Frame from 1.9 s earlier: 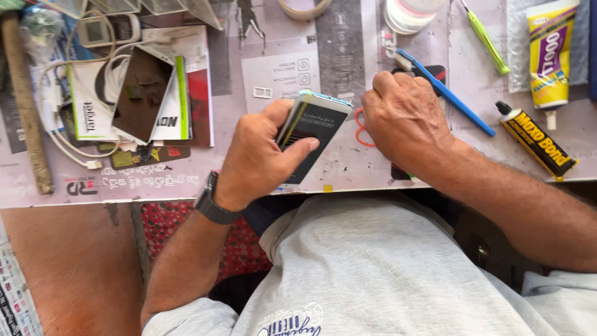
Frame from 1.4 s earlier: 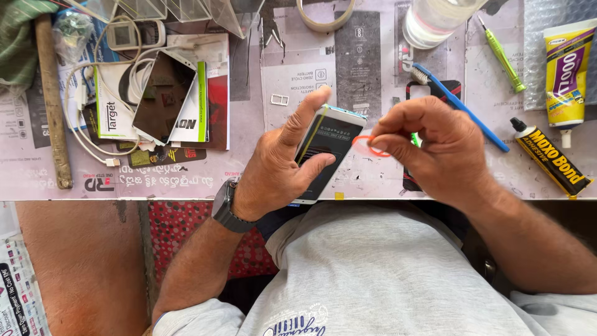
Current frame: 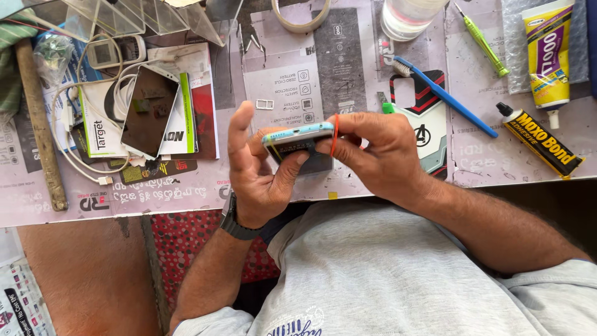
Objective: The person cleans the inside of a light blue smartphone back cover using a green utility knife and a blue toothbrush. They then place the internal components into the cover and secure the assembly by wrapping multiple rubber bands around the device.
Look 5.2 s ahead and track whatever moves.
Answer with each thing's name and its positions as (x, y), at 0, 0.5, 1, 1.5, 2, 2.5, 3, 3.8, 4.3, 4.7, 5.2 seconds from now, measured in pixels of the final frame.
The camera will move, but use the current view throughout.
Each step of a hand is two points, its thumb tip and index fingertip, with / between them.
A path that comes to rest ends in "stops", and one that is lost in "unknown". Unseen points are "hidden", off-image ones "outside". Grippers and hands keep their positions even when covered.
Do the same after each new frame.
light blue smartphone: (300, 147) (308, 150) (309, 154) (316, 151) (313, 156) (316, 159) (317, 160) (323, 155) (258, 135) (239, 124) (213, 105)
orange rubber band: (335, 136) (332, 141) (325, 145) (320, 136) (329, 149) (333, 153) (333, 154) (324, 163) (281, 132) (280, 153) (289, 143)
left hand: (305, 157)/(256, 111) (308, 150)/(306, 132) (315, 167)/(311, 139) (313, 158)/(321, 145) (321, 168)/(314, 141) (320, 165)/(318, 147) (322, 168)/(319, 151) (319, 159)/(326, 143) (241, 109)/(207, 89) (207, 82)/(183, 58) (173, 67)/(145, 41)
right hand: (321, 149)/(319, 127) (314, 157)/(318, 131) (314, 165)/(316, 141) (318, 157)/(322, 141) (326, 171)/(322, 145) (328, 169)/(324, 149) (324, 172)/(323, 155) (328, 161)/(326, 145) (332, 193)/(351, 179) (353, 257)/(383, 238) (389, 240)/(394, 229)

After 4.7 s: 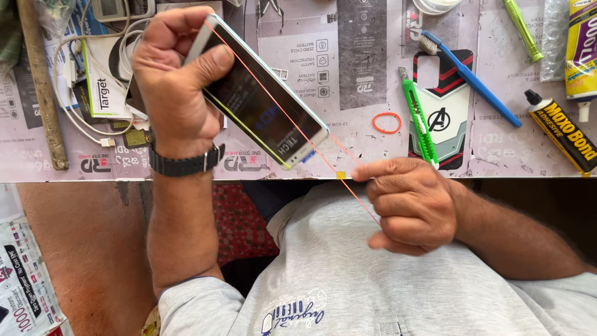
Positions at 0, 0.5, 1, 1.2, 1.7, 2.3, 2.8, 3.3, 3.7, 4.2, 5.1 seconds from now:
light blue smartphone: (257, 93) (231, 71) (230, 55) (228, 51) (253, 67) (354, 191) (353, 175) (350, 194) (339, 178) (298, 129) (296, 106)
orange rubber band: (297, 126) (307, 117) (306, 104) (307, 101) (353, 109) (377, 173) (376, 160) (367, 189) (355, 173) (315, 113) (309, 97)
left hand: (228, 45)/(205, 17) (194, 24)/outside (181, 11)/outside (174, 11)/outside (209, 55)/(133, 6) (370, 262)/(385, 262) (363, 266)/(361, 209) (362, 171)/(369, 119) (337, 130)/(336, 110) (266, 74)/(251, 64) (239, 57)/(222, 51)
right hand: (362, 239)/(395, 223) (399, 227)/(406, 216) (478, 208)/(456, 195) (518, 187)/(449, 166) (486, 152)/(397, 105) (402, 139)/(369, 85) (381, 147)/(377, 67) (363, 177)/(349, 121) (364, 191)/(336, 133) (366, 174)/(350, 152) (381, 159)/(419, 148)

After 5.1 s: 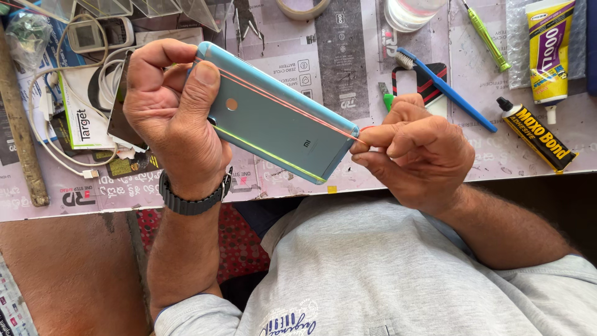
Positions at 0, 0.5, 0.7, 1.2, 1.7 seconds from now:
light blue smartphone: (272, 114) (252, 121) (291, 164) (298, 201) (293, 215)
orange rubber band: (285, 105) (258, 111) (307, 162) (315, 197) (308, 198)
left hand: (210, 68)/(192, 63) (183, 69)/(167, 71) (268, 127)/(256, 111) (306, 169)/(303, 153) (301, 187)/(302, 155)
right hand: (361, 162)/(395, 148) (368, 128)/(387, 114) (352, 125)/(343, 100) (319, 147)/(311, 137) (328, 124)/(323, 132)

